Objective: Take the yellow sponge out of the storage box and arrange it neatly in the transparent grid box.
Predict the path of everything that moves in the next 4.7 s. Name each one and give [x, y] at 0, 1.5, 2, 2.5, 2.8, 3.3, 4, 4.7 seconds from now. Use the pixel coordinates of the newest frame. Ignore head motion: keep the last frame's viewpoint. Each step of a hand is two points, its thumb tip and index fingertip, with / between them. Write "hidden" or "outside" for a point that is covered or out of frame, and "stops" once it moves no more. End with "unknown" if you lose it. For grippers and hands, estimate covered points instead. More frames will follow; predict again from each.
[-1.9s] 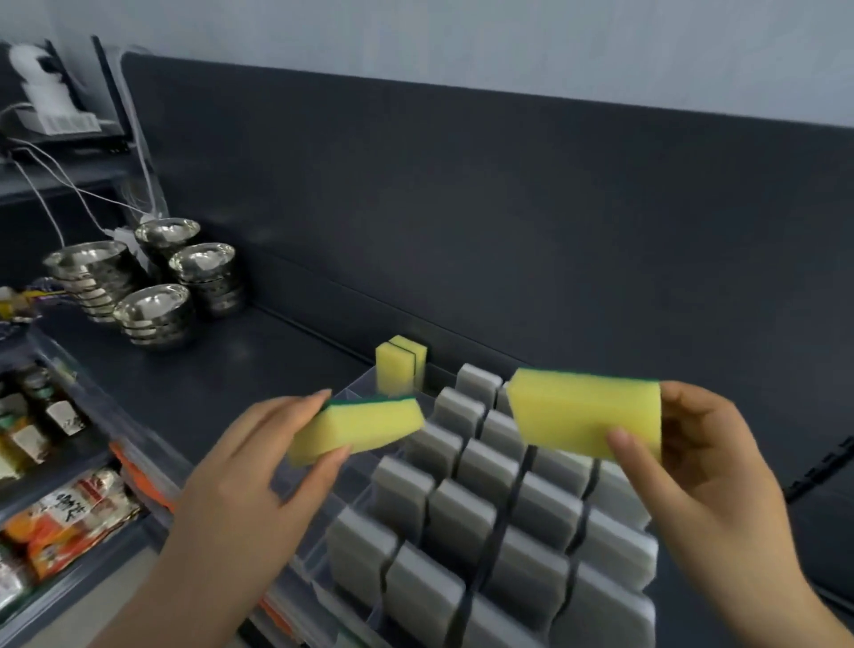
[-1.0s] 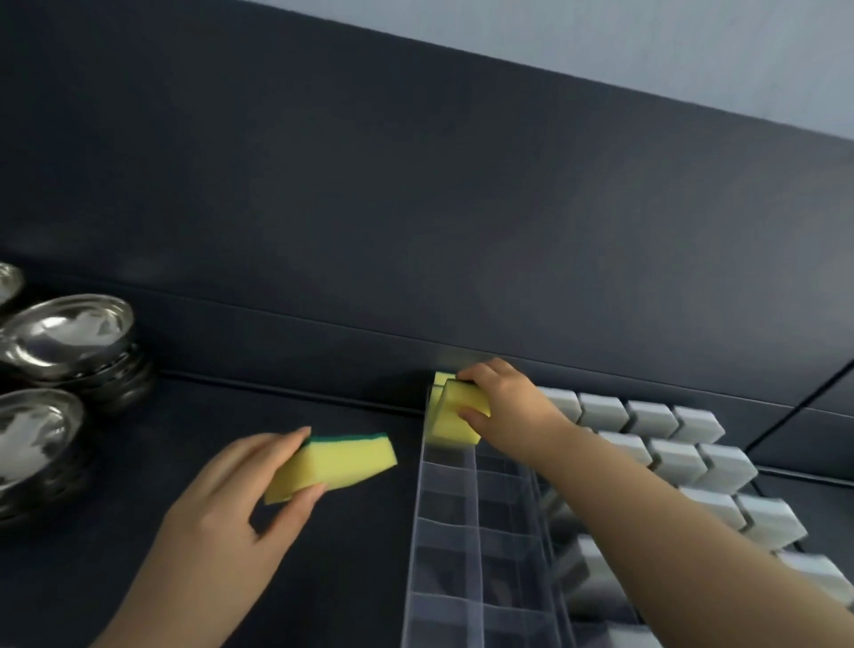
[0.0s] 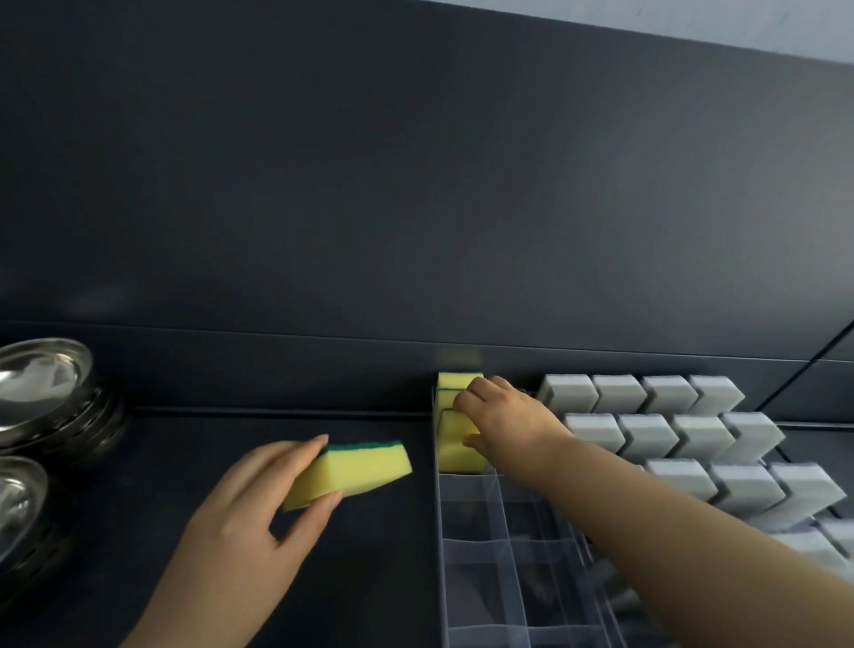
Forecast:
yellow sponge with green backing: [459, 441] [466, 420] stops
yellow sponge with green backing: [347, 473] [473, 457] [472, 467] stops
left hand: [346, 499]/[333, 444] [466, 448]/[471, 432] [438, 486]/[467, 448] [434, 436]/[437, 386] [595, 528]/[584, 455] outside outside outside
right hand: [461, 436]/[456, 402] [494, 438]/[469, 414] [504, 457]/[475, 438] [527, 422]/[529, 367] [737, 532]/[708, 443] outside outside outside

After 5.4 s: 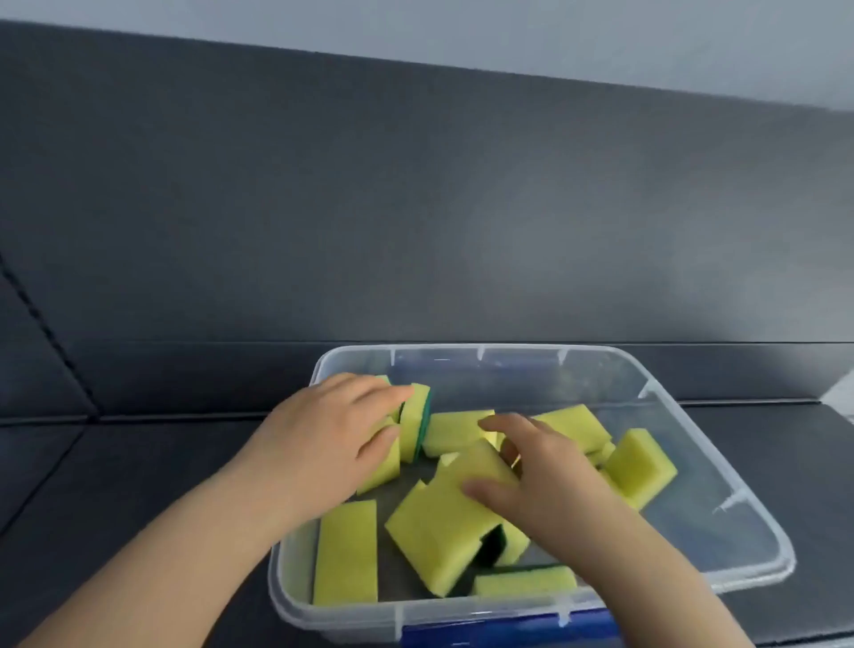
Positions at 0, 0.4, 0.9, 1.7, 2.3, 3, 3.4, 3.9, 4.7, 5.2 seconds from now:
yellow sponge with green backing: [474, 486] [601, 491] [606, 473] [325, 497] hidden outside outside outside outside outside
yellow sponge with green backing: hidden hidden [420, 439] [68, 583] hidden hidden outside outside outside outside
left hand: [405, 424]/[417, 386] [407, 399]/[434, 394] [426, 391]/[473, 387] [107, 626]/[107, 526] unknown
right hand: [458, 477]/[470, 406] [607, 495]/[622, 436] [613, 482]/[631, 430] [341, 528]/[375, 466] unknown

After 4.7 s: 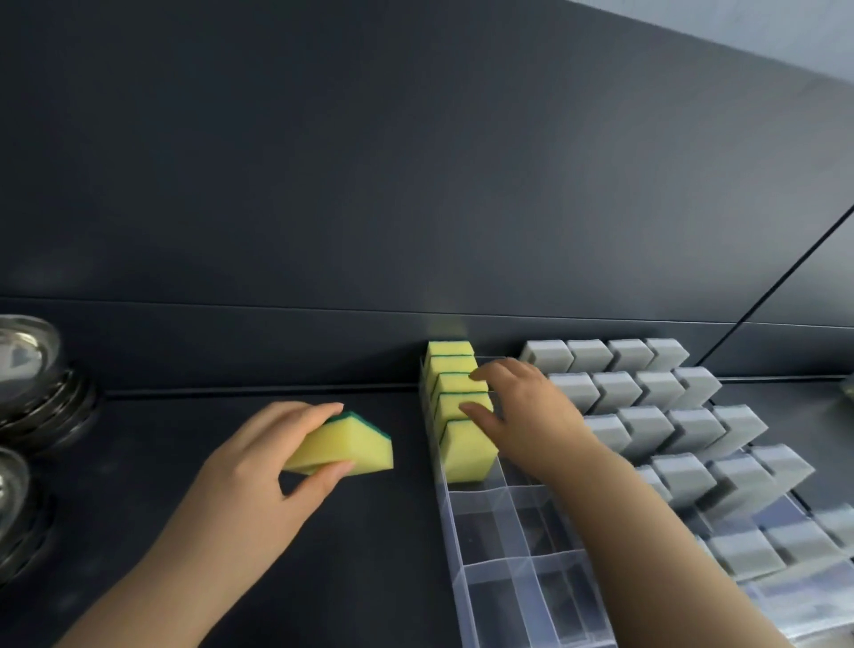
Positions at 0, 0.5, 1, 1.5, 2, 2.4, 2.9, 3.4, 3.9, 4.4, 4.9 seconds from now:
yellow sponge with green backing: [342, 448] [373, 459] [476, 457] [494, 453] [480, 474] stops
left hand: [350, 476]/[347, 414] [381, 488]/[382, 424] [462, 460]/[480, 390] [488, 456]/[494, 411] [463, 487]/[467, 468] [457, 482]/[462, 456] [762, 529]/[744, 450] outside outside outside outside
right hand: [457, 398]/[467, 368] [454, 394]/[444, 373] [513, 435]/[493, 398] [515, 451]/[508, 416] [520, 492]/[502, 468] [510, 469]/[507, 430] outside outside outside outside outside

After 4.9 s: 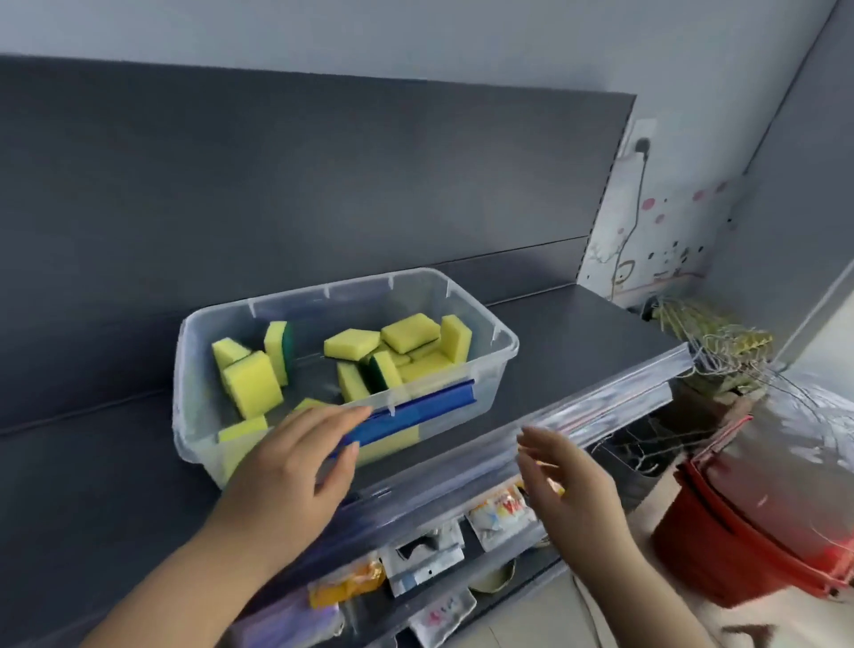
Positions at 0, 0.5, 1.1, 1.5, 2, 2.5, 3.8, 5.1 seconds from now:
yellow sponge with green backing: [382, 371] [382, 371] [405, 337] [402, 322] [382, 314] [421, 315] outside hidden
yellow sponge with green backing: [351, 345] [351, 345] [351, 345] [355, 340] [340, 311] [381, 284] hidden hidden
left hand: [355, 446]/[369, 413] [282, 418]/[284, 385] [313, 327]/[327, 313] [330, 347]/[347, 333] [322, 320]/[348, 295] [377, 312]/[389, 283] unknown
right hand: [514, 461]/[513, 433] [372, 332]/[369, 321] [403, 319]/[402, 294] [401, 336]/[412, 286] [381, 315]/[378, 278] [426, 334]/[421, 297] outside unknown

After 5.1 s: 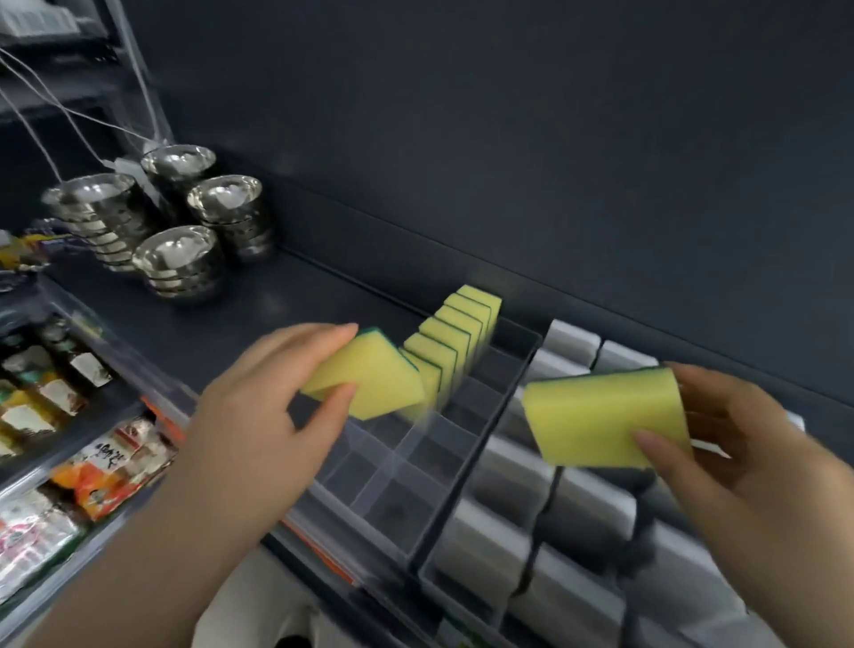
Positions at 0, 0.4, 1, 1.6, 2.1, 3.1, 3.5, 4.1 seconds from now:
yellow sponge with green backing: [606, 418] [422, 360] [386, 388] [392, 385] stops
yellow sponge with green backing: [366, 377] [316, 315] [305, 313] [317, 342] [371, 390] [374, 417] stops
left hand: [353, 390]/[361, 329] [302, 322]/[320, 278] [287, 315]/[317, 280] [301, 352]/[340, 323] [351, 400]/[381, 364] [348, 407]/[361, 397] [341, 360]/[364, 353] outside
right hand: [640, 448]/[650, 371] [439, 381]/[447, 323] [396, 411]/[401, 370] [398, 386]/[412, 354] [383, 403]/[399, 363] [399, 456]/[400, 412] [387, 387]/[407, 349] outside

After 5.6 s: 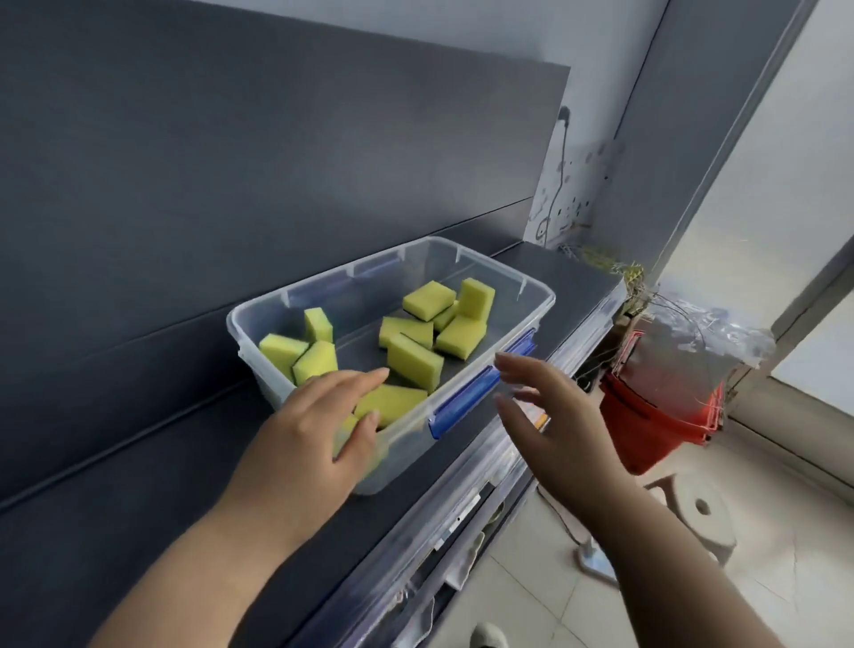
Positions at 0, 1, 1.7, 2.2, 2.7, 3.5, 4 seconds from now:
yellow sponge with green backing: [414, 362] [414, 307] [462, 257] [447, 257] [360, 379] hidden hidden
yellow sponge with green backing: [318, 327] [318, 327] [372, 310] [426, 295] outside hidden hidden
left hand: [376, 415]/[388, 375] [354, 316]/[347, 289] [349, 295]/[358, 283] [444, 305]/[411, 284] outside unknown
right hand: [494, 401]/[487, 356] [412, 290]/[388, 267] [473, 249]/[470, 220] [465, 258]/[460, 227] [408, 415]/[406, 359] unknown

